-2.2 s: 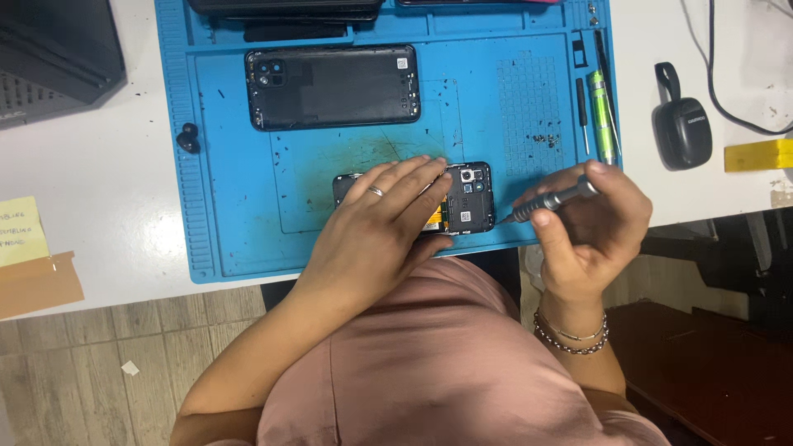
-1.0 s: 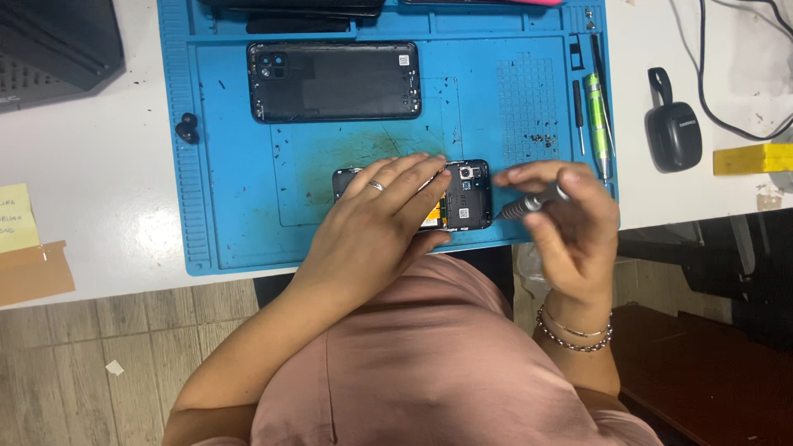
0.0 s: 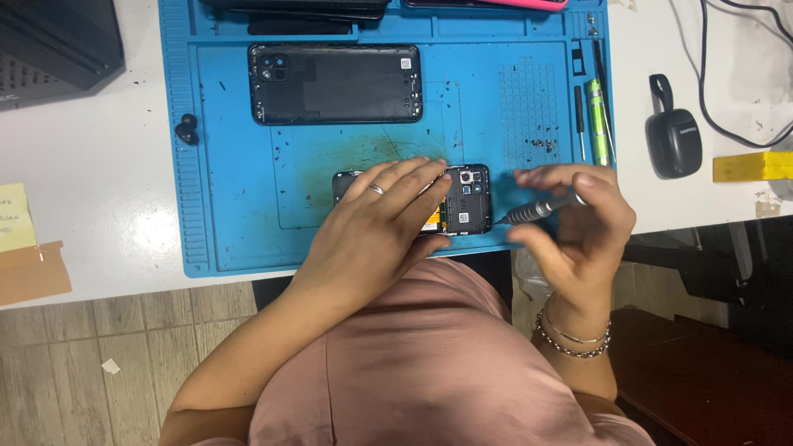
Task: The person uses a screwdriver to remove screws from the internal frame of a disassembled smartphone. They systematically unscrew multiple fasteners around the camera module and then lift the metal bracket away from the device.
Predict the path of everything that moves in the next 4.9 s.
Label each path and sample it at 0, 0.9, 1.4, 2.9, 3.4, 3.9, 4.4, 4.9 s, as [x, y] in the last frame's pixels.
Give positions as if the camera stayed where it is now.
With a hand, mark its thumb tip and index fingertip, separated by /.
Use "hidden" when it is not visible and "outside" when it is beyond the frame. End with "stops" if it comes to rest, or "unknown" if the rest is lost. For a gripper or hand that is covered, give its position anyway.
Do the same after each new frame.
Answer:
right hand: [517, 248]/[585, 182] [525, 230]/[577, 192] [532, 229]/[586, 186] [513, 229]/[570, 184] [525, 232]/[564, 206] [524, 224]/[574, 184] stops

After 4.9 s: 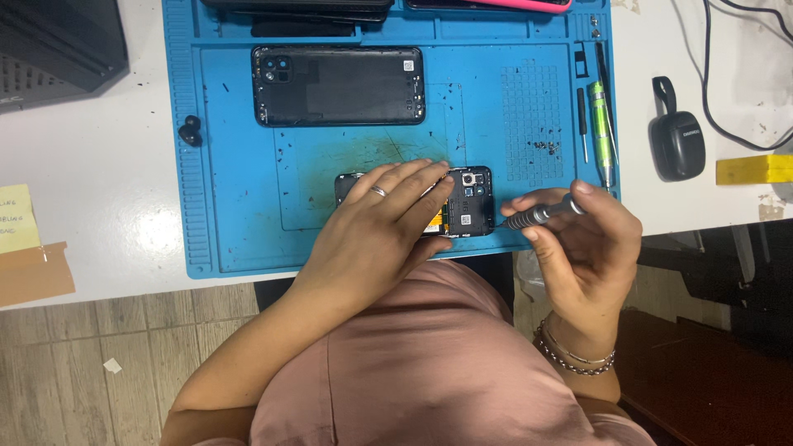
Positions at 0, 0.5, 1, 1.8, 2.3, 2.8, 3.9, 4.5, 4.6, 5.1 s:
silver precision screwdriver: [540, 214] [539, 214] [539, 215] [537, 216] [538, 217] [541, 219] [543, 212] [542, 214] [540, 214] [574, 214]
right hand: [529, 230]/[577, 190] [531, 228]/[581, 191] [532, 230]/[579, 190] [521, 238]/[573, 193] [522, 233]/[579, 192] [528, 236]/[574, 199] [520, 229]/[586, 185] [521, 233]/[588, 189] [519, 231]/[583, 188] [548, 223]/[631, 189]

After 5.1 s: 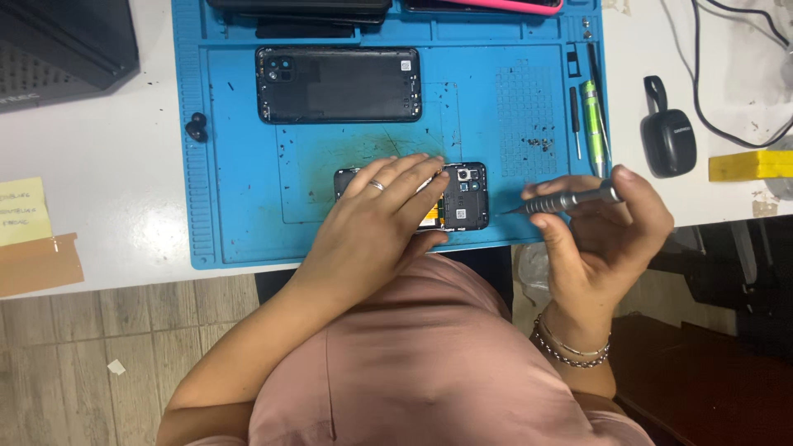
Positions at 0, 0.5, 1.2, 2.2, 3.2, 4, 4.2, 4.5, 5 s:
silver precision screwdriver: [560, 201] [544, 104] [541, 105] [512, 193] [583, 160] [531, 142] [531, 143] [530, 144] [525, 145]
left hand: [446, 235]/[447, 179] [461, 222]/[452, 158] [475, 211]/[466, 134] [446, 238]/[448, 175] [464, 224]/[469, 155] [465, 221]/[458, 173] stops
right hand: [536, 211]/[613, 174] [516, 113]/[601, 65] [509, 115]/[584, 74] [494, 208]/[552, 156] [569, 164]/[660, 124] [509, 154]/[577, 104] stops

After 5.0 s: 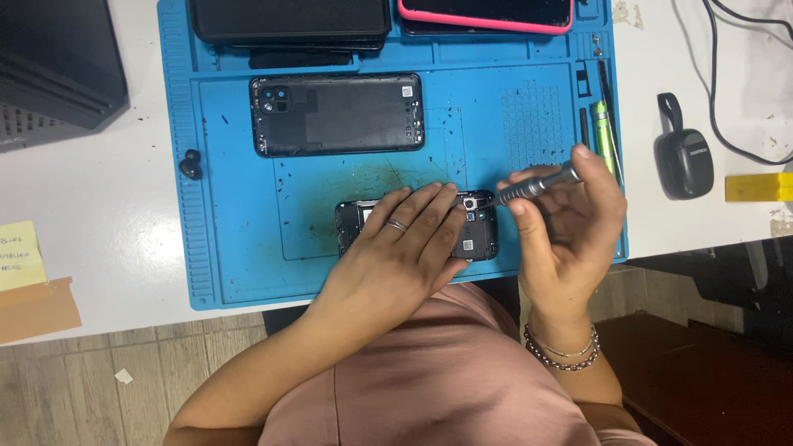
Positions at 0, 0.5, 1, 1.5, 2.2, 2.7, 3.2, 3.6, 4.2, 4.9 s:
right hand: [519, 196]/[586, 152] [506, 193]/[563, 141] [501, 193]/[560, 138] [510, 195]/[563, 144] [509, 197]/[566, 141] [517, 197]/[556, 145] [482, 211]/[560, 143] [490, 202]/[557, 144] [498, 210]/[549, 155] [514, 201]/[553, 152]

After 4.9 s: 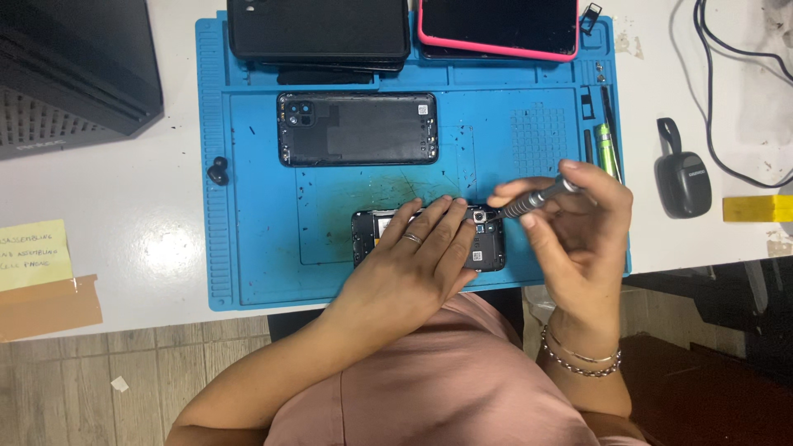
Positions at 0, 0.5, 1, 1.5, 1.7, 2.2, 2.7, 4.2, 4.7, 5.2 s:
right hand: [525, 214]/[562, 170] [497, 226]/[565, 175] [516, 217]/[555, 170] [496, 233]/[549, 174] [527, 214]/[569, 163] [497, 237]/[556, 183] [517, 218]/[573, 170] [526, 215]/[563, 168] [504, 217]/[571, 169] [517, 216]/[570, 165]

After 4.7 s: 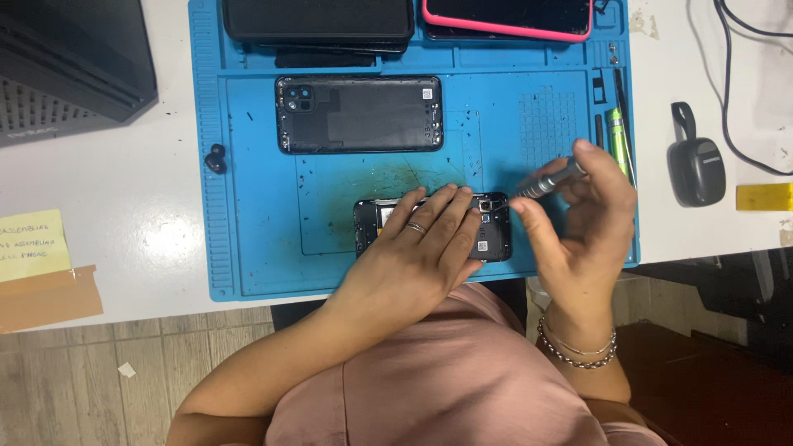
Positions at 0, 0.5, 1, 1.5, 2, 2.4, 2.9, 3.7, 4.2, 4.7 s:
right hand: [509, 206]/[581, 155] [524, 204]/[580, 151] [529, 202]/[588, 154] [530, 199]/[586, 152] [530, 201]/[575, 153] [534, 200]/[580, 152] [513, 199]/[584, 146] [535, 198]/[570, 150] [501, 211]/[575, 148] [513, 197]/[582, 143]

